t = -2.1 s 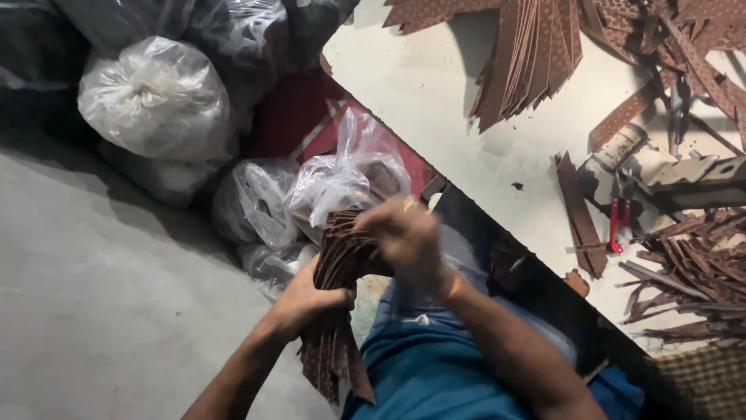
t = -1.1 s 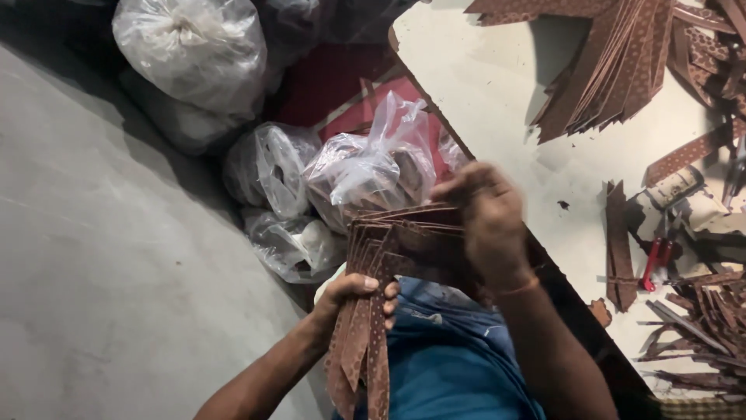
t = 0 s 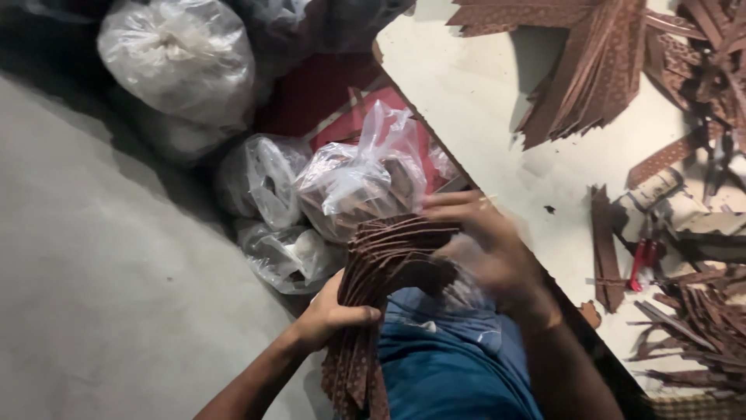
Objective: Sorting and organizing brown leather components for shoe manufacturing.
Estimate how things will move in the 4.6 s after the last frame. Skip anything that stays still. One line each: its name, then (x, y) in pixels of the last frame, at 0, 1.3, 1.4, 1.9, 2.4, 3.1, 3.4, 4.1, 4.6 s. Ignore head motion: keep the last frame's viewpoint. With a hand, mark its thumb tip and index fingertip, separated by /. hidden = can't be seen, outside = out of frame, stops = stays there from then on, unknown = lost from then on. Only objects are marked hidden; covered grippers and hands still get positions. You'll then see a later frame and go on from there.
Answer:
bundle of brown V-shaped leather straps: (375, 262) (493, 91) (511, 79) (515, 84) (522, 92) (554, 116) stops
clear plastic bag of leather pieces: (364, 181) (364, 181) (364, 181) (364, 181) (364, 181) (358, 192) (357, 202) (354, 204) (342, 193)
left hand: (371, 314)/(384, 273) (465, 86)/(492, 58) (479, 76)/(508, 4) (506, 93)/(497, 8) (471, 90)/(474, 61) (358, 200)/(337, 187) (424, 279)/(421, 264) (348, 219)/(334, 218) (343, 204)/(329, 211)
right hand: (452, 236)/(444, 231) (504, 120)/(564, 89) (498, 112)/(581, 71) (526, 119)/(597, 74) (506, 210)/(529, 193) (404, 248)/(407, 231) (391, 220)/(401, 209) (447, 202)/(440, 198) (436, 200)/(433, 197)

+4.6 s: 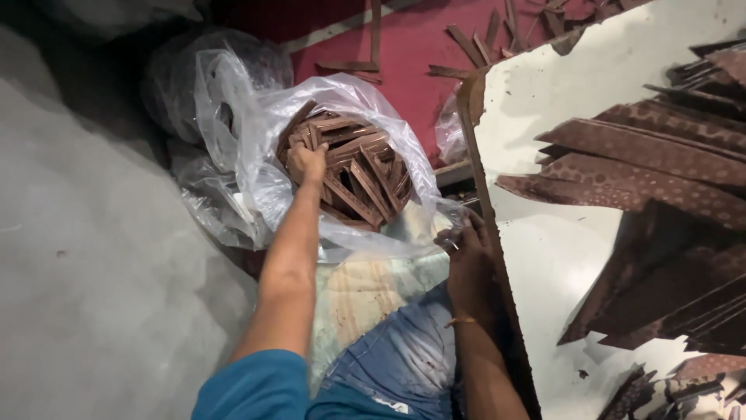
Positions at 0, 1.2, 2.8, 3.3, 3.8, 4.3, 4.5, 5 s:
clear plastic bag of leather pieces: (347, 169) (361, 179) (365, 194) (348, 193) (360, 196) (381, 213) (377, 220) (377, 220)
bundle of brown V-shaped leather straps: hidden hidden hidden hidden (372, 219) (402, 247) (425, 240) (503, 309)
left hand: (325, 146)/(302, 146) (365, 229)/(357, 210) unknown
right hand: (465, 219)/(461, 211) (470, 240)/(465, 230) (443, 227)/(436, 219) (425, 232)/(419, 225) (447, 226)/(442, 216) (456, 225)/(458, 204) (455, 246)/(467, 215) (488, 383)/(577, 312)

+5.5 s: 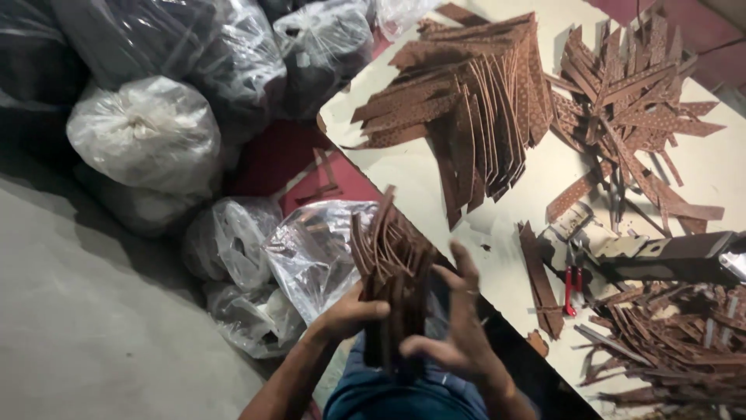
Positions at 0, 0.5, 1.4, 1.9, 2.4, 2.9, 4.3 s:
bundle of brown V-shaped leather straps: (394, 274) (416, 307) (416, 313) (448, 296) (361, 295) (397, 311) (408, 305)
left hand: (384, 307)/(404, 275) (381, 357)/(431, 315) (396, 398)/(412, 369) (435, 349)/(451, 321) (326, 291)/(381, 261) (372, 331)/(413, 284) (380, 324)/(430, 309)
right hand: (405, 351)/(444, 257) (420, 354)/(418, 272) (438, 375)/(428, 339) (508, 311)/(513, 299) (464, 408)/(456, 404) (435, 317)/(419, 270) (407, 368)/(414, 267)

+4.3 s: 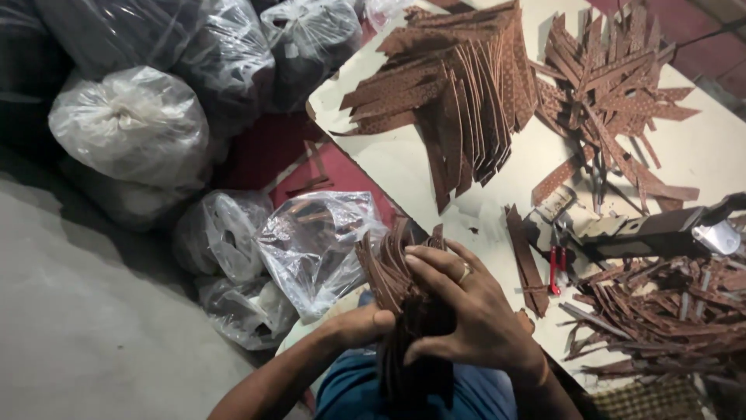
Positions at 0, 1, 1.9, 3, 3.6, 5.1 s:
bundle of brown V-shaped leather straps: (408, 297) (411, 297) (403, 285) (401, 282) (381, 282) (375, 278)
left hand: (381, 318)/(431, 303) (409, 347)/(433, 318) (416, 360)/(422, 332) (400, 349)/(415, 315) (382, 343)/(392, 315) (377, 343)/(386, 320)
right hand: (409, 358)/(413, 258) (494, 281)/(488, 285) (444, 301)/(440, 305) (461, 299)/(454, 261) (682, 268)/(679, 272) (594, 277)/(565, 295)

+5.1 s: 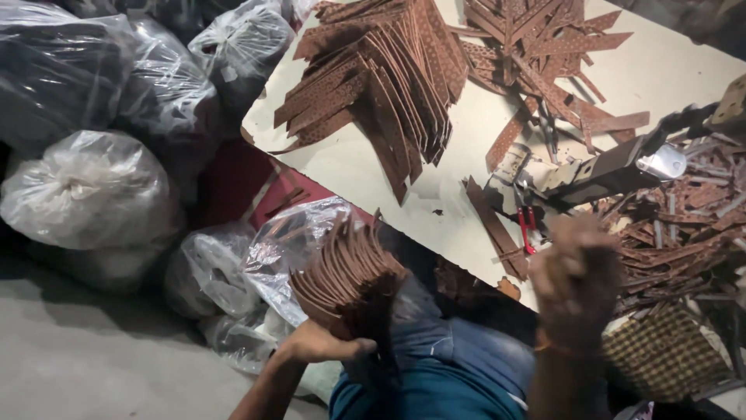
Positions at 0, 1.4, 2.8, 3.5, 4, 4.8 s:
bundle of brown V-shaped leather straps: (352, 286) (318, 289) (329, 287) (345, 297) (339, 291) (339, 292)
left hand: (368, 351)/(374, 323) (335, 368)/(342, 344) (366, 367)/(371, 345) (367, 381)/(372, 363) (364, 369)/(366, 354) (357, 370)/(363, 353)
right hand: (552, 240)/(527, 267) (478, 266)/(470, 281) (409, 290)/(406, 287) (410, 299)/(406, 289) (444, 282)/(442, 290) (423, 288)/(412, 277)

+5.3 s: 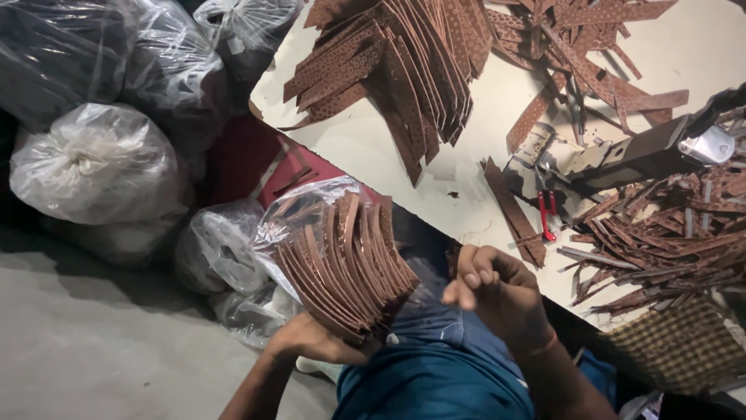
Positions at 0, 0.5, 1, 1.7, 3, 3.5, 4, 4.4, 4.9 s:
bundle of brown V-shaped leather straps: (347, 275) (361, 279) (351, 288) (361, 290) (365, 299) (350, 287) (354, 285) (355, 283) (338, 279)
left hand: (368, 347)/(375, 329) (378, 354)/(390, 331) (375, 358)/(371, 348) (365, 348)/(371, 296) (374, 354)/(387, 310) (366, 347)/(378, 298) (369, 345)/(378, 301) (372, 348)/(387, 313) (375, 341)/(381, 321)
right hand: (489, 273)/(484, 281) (450, 274)/(446, 258) (429, 291)/(463, 299) (415, 250)/(409, 246) (419, 255)/(414, 256) (392, 297)/(387, 269) (422, 298)/(401, 268) (396, 282)/(393, 287) (386, 326)/(381, 304)

